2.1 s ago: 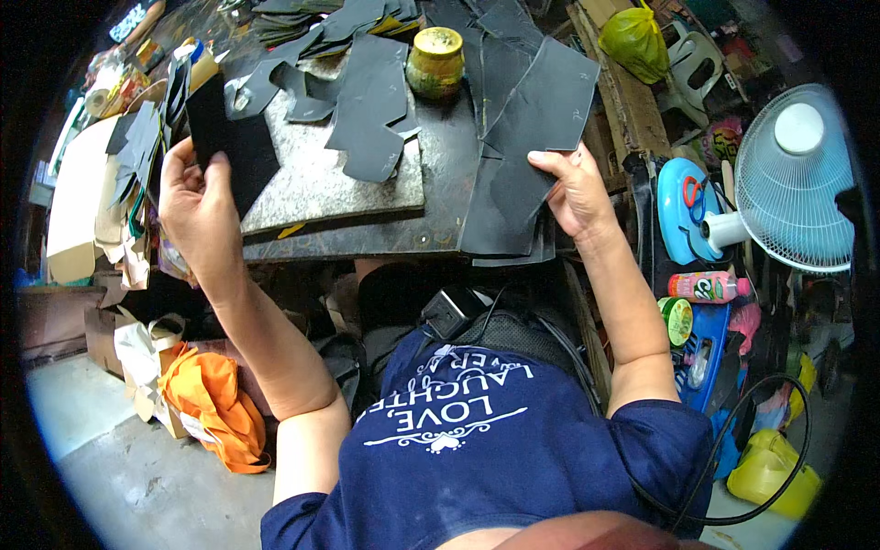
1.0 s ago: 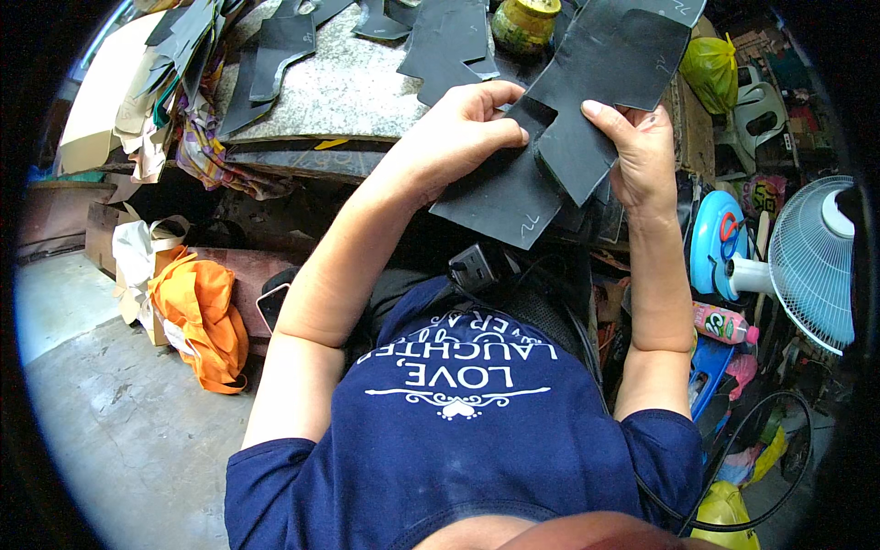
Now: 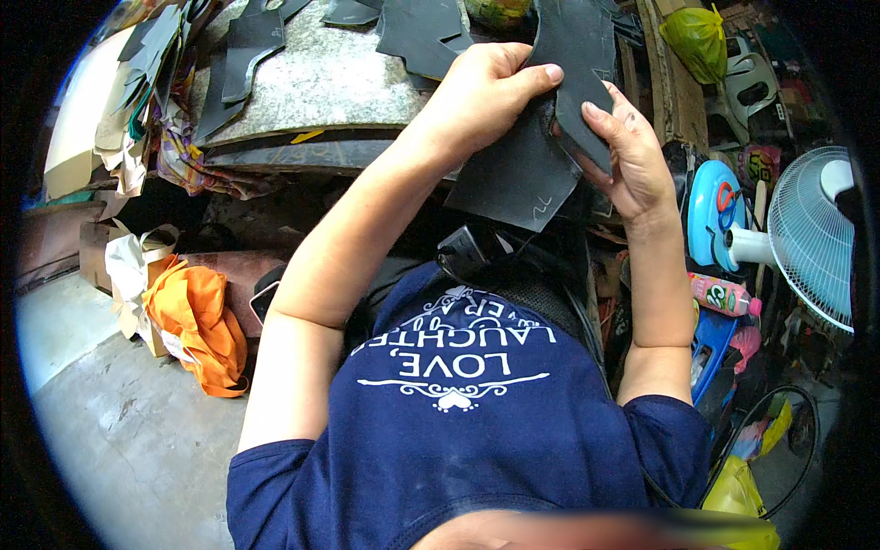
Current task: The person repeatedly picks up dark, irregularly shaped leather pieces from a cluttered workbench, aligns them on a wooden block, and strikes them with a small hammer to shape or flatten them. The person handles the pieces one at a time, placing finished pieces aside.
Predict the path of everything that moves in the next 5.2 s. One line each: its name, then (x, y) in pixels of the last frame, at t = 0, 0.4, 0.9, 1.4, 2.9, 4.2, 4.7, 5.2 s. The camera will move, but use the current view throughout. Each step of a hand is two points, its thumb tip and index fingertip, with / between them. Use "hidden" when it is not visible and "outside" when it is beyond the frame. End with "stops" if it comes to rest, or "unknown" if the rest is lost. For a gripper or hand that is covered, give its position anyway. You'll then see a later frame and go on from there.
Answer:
short black leather piece: (516, 172) (523, 179) (530, 183) (544, 173) (559, 150) (544, 152) stops
long notched black leather piece: (577, 62) (592, 68) (590, 68) (596, 64) (590, 41) (572, 46) stops
dark curved leather cutout: (418, 30) (418, 30) (418, 30) (418, 30) (418, 30) outside outside outside
left hand: (558, 72)/(560, 82) (571, 76)/(570, 86) (575, 88)/(568, 93) (562, 108)/(566, 117) (568, 79)/(541, 37) (417, 55)/(395, 28) (415, 55)/(392, 32) (404, 53)/(380, 27)
right hand: (584, 97)/(570, 77) (582, 103)/(590, 76) (583, 100)/(592, 73) (587, 97)/(598, 64) (595, 118)/(604, 94) (588, 67)/(616, 46) (599, 24)/(603, 14) outside

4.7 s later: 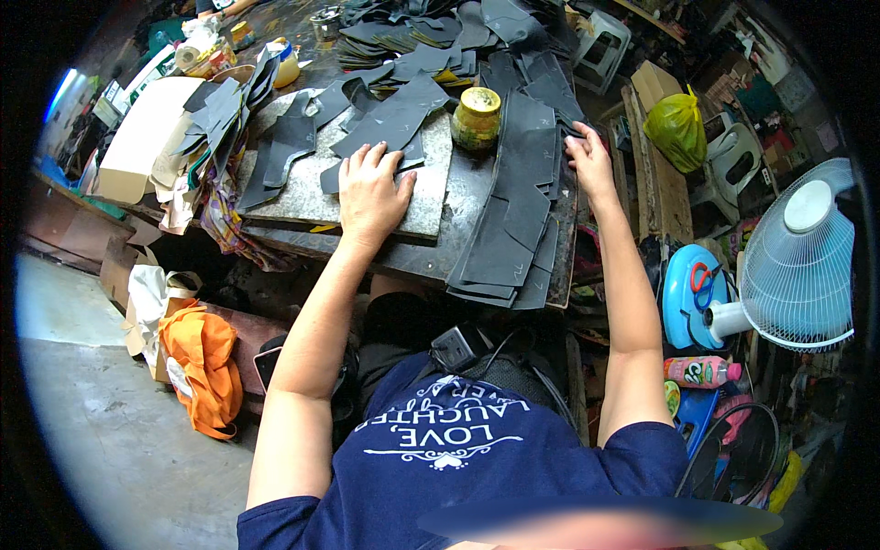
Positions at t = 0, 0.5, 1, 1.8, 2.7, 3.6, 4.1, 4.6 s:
dark curved leather cutout: (393, 121) (383, 115) (370, 114) (353, 113) (360, 105) (363, 101) (369, 110) (358, 114)
small wooden-handled hammer: hidden hidden hidden hidden (467, 80) (446, 55) (496, 18) (603, 183)
left hand: (412, 172)/(396, 152) (404, 171)/(388, 146) (406, 169)/(384, 142) (405, 165)/(363, 131) (402, 167)/(364, 134) (404, 168)/(365, 135) (402, 166)/(373, 137) (444, 127)/(420, 91)
right hand: (566, 136)/(572, 124) (489, 79)/(478, 75) (477, 86)/(472, 75) (430, 88)/(415, 87) (482, 87)/(470, 78) (467, 61)/(464, 37) outside (614, 180)/(587, 177)

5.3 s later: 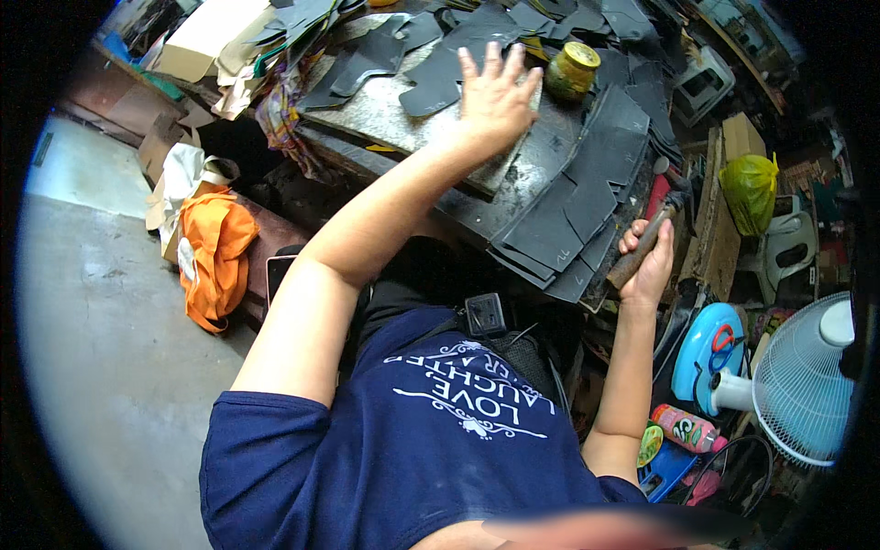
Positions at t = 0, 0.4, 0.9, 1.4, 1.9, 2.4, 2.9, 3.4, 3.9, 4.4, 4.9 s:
short black leather piece: (547, 234) (547, 234) (569, 230) (467, 179) (435, 172) (440, 142) (443, 137) (439, 139) (396, 147) (384, 155) (373, 165)
long notched black leather piece: (608, 144) (608, 144) (625, 154) (553, 129) (521, 139) (555, 122) (519, 132) (551, 119) (483, 119) (465, 122) (466, 116)
dark curved leather cutout: (447, 66) (376, 48) (394, 48) hidden hidden hidden hidden hidden hidden hidden hidden
small wooden-handled hammer: (657, 223) (657, 223) (658, 226) (668, 192) (565, 92) (508, 126) (498, 95) (484, 143) (516, 85) (491, 102) (553, 78)
left hand: (526, 105)/(535, 68) (435, 59)/(432, 40) (579, 207)/(571, 164) (492, 141)/(493, 101) (409, 154)/(410, 122) (422, 114)/(423, 90) (426, 108)/(425, 85) (425, 110)/(425, 86) (370, 124)/(371, 98) (352, 136)/(355, 109) (339, 141)/(345, 113)
right hand: (669, 220)/(653, 220) (670, 220)/(655, 219) (670, 225)/(654, 211) (662, 213)/(658, 191) (552, 134)/(557, 92) (526, 136)/(525, 107) (511, 135)/(510, 97) (506, 152)/(498, 115) (522, 120)/(521, 86) (505, 113)/(506, 82) (557, 107)/(563, 76)

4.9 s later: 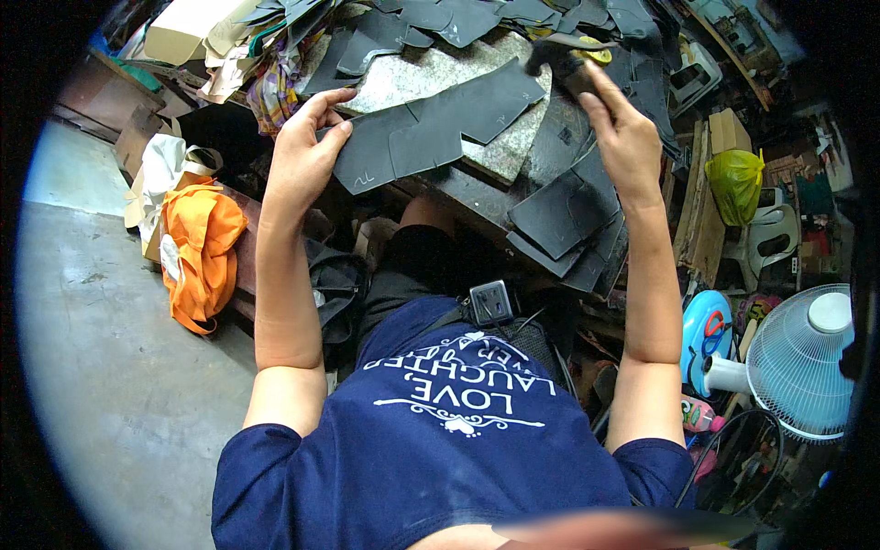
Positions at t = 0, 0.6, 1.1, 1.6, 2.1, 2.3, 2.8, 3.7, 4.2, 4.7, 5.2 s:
short black leather piece: (378, 151) (390, 152) (367, 174) (336, 102) (352, 101) stops
long notched black leather piece: (484, 103) (473, 116) (480, 113) (462, 45) (467, 56) stops
small wooden-handled hammer: (572, 71) (498, 80) (526, 93) (679, 166) (676, 183) (674, 177) (526, 120) (543, 123) (559, 87) (558, 128) (548, 107)
joined black leather strip: (577, 199) (577, 199) (577, 199) (577, 199) (616, 180) (605, 172) (514, 142) (497, 132) (456, 146) (442, 146) (464, 142)
left hand: (347, 124)/(353, 95) (361, 130)/(369, 102) (456, 136)/(429, 110) (410, 58)/(396, 44) (554, 206)/(543, 175) (553, 174)/(546, 156) (458, 117)/(451, 109) (445, 111)/(436, 105) (383, 141)/(375, 137) (363, 144)/(356, 139) (409, 125)/(400, 119)
right hand: (575, 100)/(581, 71) (516, 100)/(514, 70) (545, 119)/(545, 90) (678, 190)/(688, 167) (673, 203)/(685, 181) (671, 199)/(684, 177) (550, 130)/(554, 95) (566, 149)/(563, 114) (564, 121)/(569, 88) (573, 142)/(574, 113) (564, 131)/(568, 99)

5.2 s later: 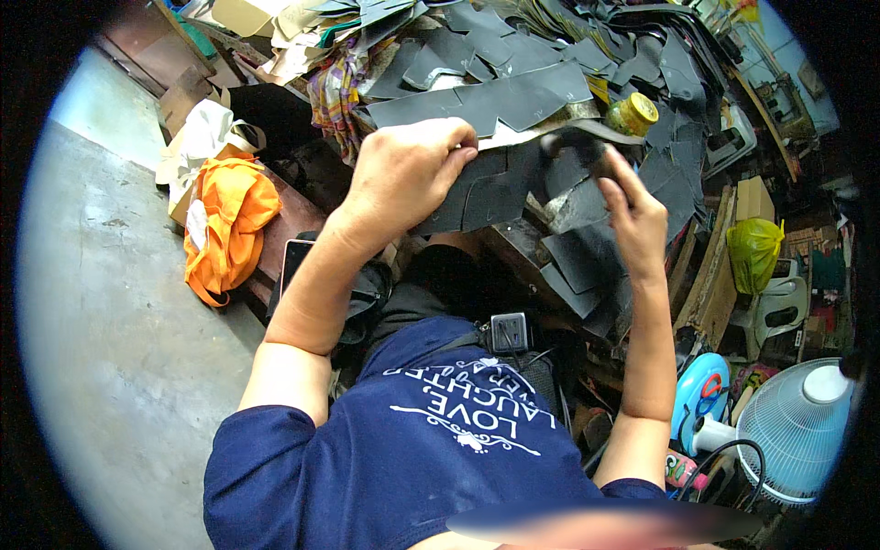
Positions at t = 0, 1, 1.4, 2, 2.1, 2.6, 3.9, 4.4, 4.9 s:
small wooden-handled hammer: (594, 157) (708, 228) (669, 172) (574, 157) (595, 150) (565, 187) (621, 146) (607, 186) (690, 228)
joined black leather strip: (516, 176) (483, 98) (483, 98) (483, 98) (483, 98) (483, 98) (483, 98) (483, 98) hidden
joined black leather strip: (594, 247) (622, 221) (555, 173) (555, 184) (561, 173) (572, 170) (502, 182) (499, 175) (500, 98)
left hand: (468, 150)/(460, 142) (587, 244)/(582, 223) (500, 158)/(491, 149) (518, 148)/(511, 138) (519, 147)/(512, 137) (522, 142)/(517, 132) (421, 161)/(418, 153) (436, 157)/(433, 147) (440, 84)/(433, 66)
right hand: (605, 182)/(614, 152) (699, 250)/(716, 228) (657, 200)/(674, 167) (585, 177)/(591, 150) (598, 178)/(607, 149) (586, 205)/(590, 172) (614, 177)/(623, 147) (616, 211)/(623, 186) (689, 250)/(703, 228)

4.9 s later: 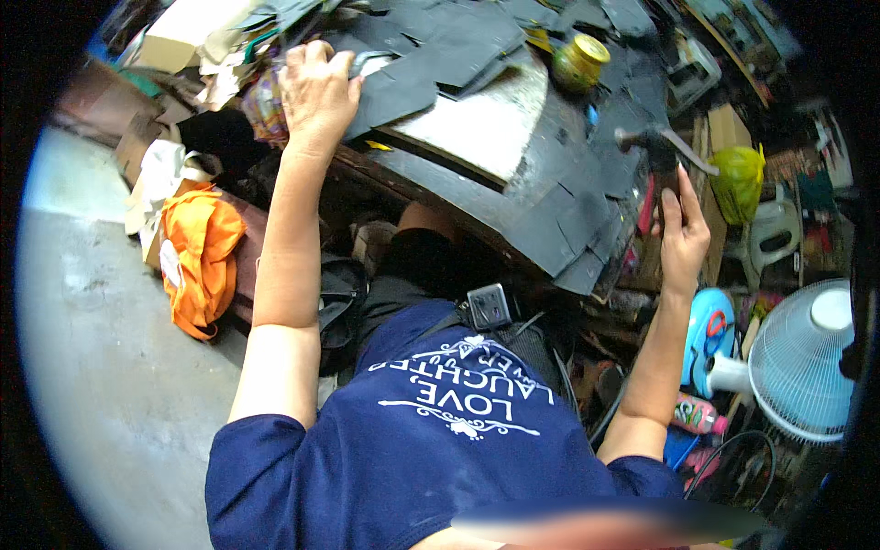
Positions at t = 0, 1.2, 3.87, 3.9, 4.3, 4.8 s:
small wooden-handled hammer: (663, 165) (520, 100) (588, 109) (575, 112) (636, 136) (681, 163)
joined black leather strip: (429, 69) (408, 79) (408, 79) (408, 79) (408, 79) hidden
joined black leather strip: (580, 199) (502, 143) (436, 161) (433, 161) (388, 124) (427, 41)
left hand: (369, 69)/(357, 53) (446, 126)/(450, 94) (388, 164)/(393, 150) (392, 162)/(397, 147) (376, 91)/(386, 78) (348, 31)/(361, 25)
right hand: (665, 188)/(676, 162) (539, 126)/(539, 90) (583, 143)/(587, 110) (576, 146)/(579, 116) (638, 166)/(650, 137) (680, 186)/(695, 159)

